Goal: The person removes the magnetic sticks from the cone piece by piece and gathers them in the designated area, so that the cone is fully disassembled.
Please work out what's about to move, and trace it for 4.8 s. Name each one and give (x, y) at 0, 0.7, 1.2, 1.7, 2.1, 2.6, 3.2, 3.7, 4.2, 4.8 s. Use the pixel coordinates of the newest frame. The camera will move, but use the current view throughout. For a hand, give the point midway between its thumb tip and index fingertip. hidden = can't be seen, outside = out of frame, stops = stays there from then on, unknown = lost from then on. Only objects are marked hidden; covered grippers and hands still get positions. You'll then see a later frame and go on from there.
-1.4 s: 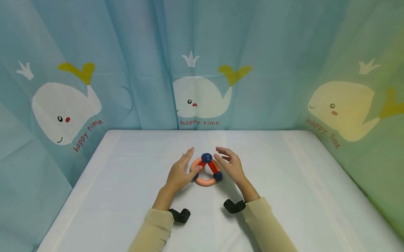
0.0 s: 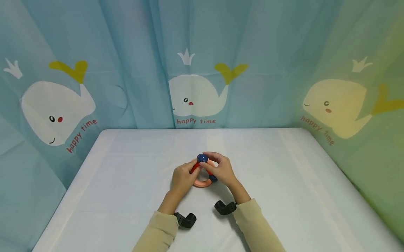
short red magnetic stick: (210, 168) (209, 172) (208, 171) (207, 173) (206, 175) (206, 175) (206, 175) (206, 177) (203, 179) (201, 178)
blue magnetic ball: (213, 178) (213, 178) (211, 180) (209, 184) (207, 186) (208, 186) (208, 186) (208, 186) (202, 188) (200, 188)
curved orange magnetic stick: (201, 184) (201, 184) (198, 185) (195, 186) (193, 187) stops
curved orange magnetic stick: (215, 169) (215, 169) (215, 169) (215, 169) (215, 169) (215, 169) (215, 169) (215, 169) (211, 179) (210, 180)
left hand: (208, 163) (207, 164) (206, 165) (204, 165) (203, 164) (202, 162) (212, 175) (216, 171) (212, 173) (213, 173)

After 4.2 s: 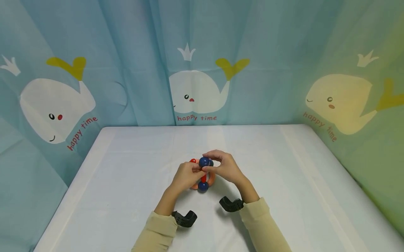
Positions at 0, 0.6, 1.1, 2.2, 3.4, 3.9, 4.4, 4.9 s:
blue magnetic ball: (204, 162) (204, 161) (206, 156) (208, 152) (212, 146) (220, 144) (227, 147) (227, 147)
left hand: (214, 171) (214, 171) (214, 171) (213, 152) (218, 156) (218, 156) (218, 157) (215, 153)
right hand: (211, 163) (211, 161) (213, 156) (215, 151) (219, 144) (227, 143) (234, 145) (235, 145)

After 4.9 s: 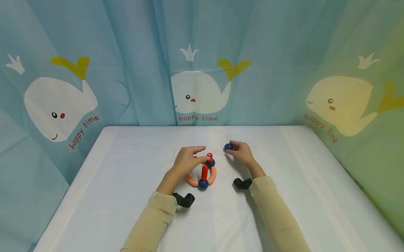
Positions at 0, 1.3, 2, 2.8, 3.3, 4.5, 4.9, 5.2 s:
short red magnetic stick: (205, 173) (205, 173) (205, 171) (210, 167) (225, 163) (231, 167) stops
left hand: (216, 153) (212, 186) (215, 183) stops
right hand: (236, 146) (226, 162) (213, 173) (216, 168) (230, 164) (239, 167) (241, 166) (243, 163)

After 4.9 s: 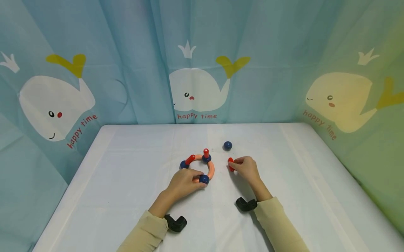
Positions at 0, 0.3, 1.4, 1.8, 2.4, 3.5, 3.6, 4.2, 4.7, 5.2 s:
short red magnetic stick: (190, 160) (190, 160) (190, 160) (190, 160) (190, 160) (197, 161) (200, 162) (221, 161) (232, 161) (233, 163)
left hand: (214, 180) (210, 176) (193, 161) stops
right hand: (240, 164) (242, 161) (210, 162) (202, 161) (196, 160) (201, 164) (204, 166) (225, 163) (236, 165) (240, 166)

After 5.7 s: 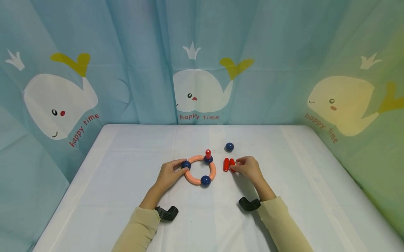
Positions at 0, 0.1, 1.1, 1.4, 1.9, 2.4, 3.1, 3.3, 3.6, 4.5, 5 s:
short red magnetic stick: (208, 154) (208, 154) (208, 154) (208, 154) (208, 154) (204, 157) (206, 156) (207, 156) (211, 154) (241, 161) (240, 164)
blue magnetic ball: (186, 165) (186, 165) hidden hidden (187, 177) stops
right hand: (242, 165) (242, 166) (245, 164) (245, 163) (234, 159) (214, 160) (211, 157) (212, 157) (217, 156) (248, 163) (248, 168)

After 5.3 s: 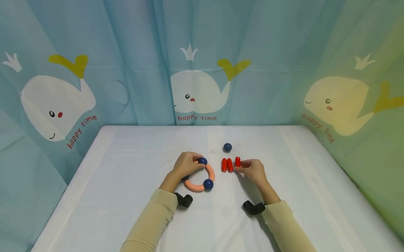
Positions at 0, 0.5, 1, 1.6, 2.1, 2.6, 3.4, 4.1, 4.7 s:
left hand: (212, 161) (212, 161) (212, 161) (212, 161) (212, 164) (213, 184) (210, 189) stops
right hand: (246, 167) (245, 166) (245, 166) (244, 167) (243, 164) (230, 172) (215, 184) (217, 182) (217, 178)

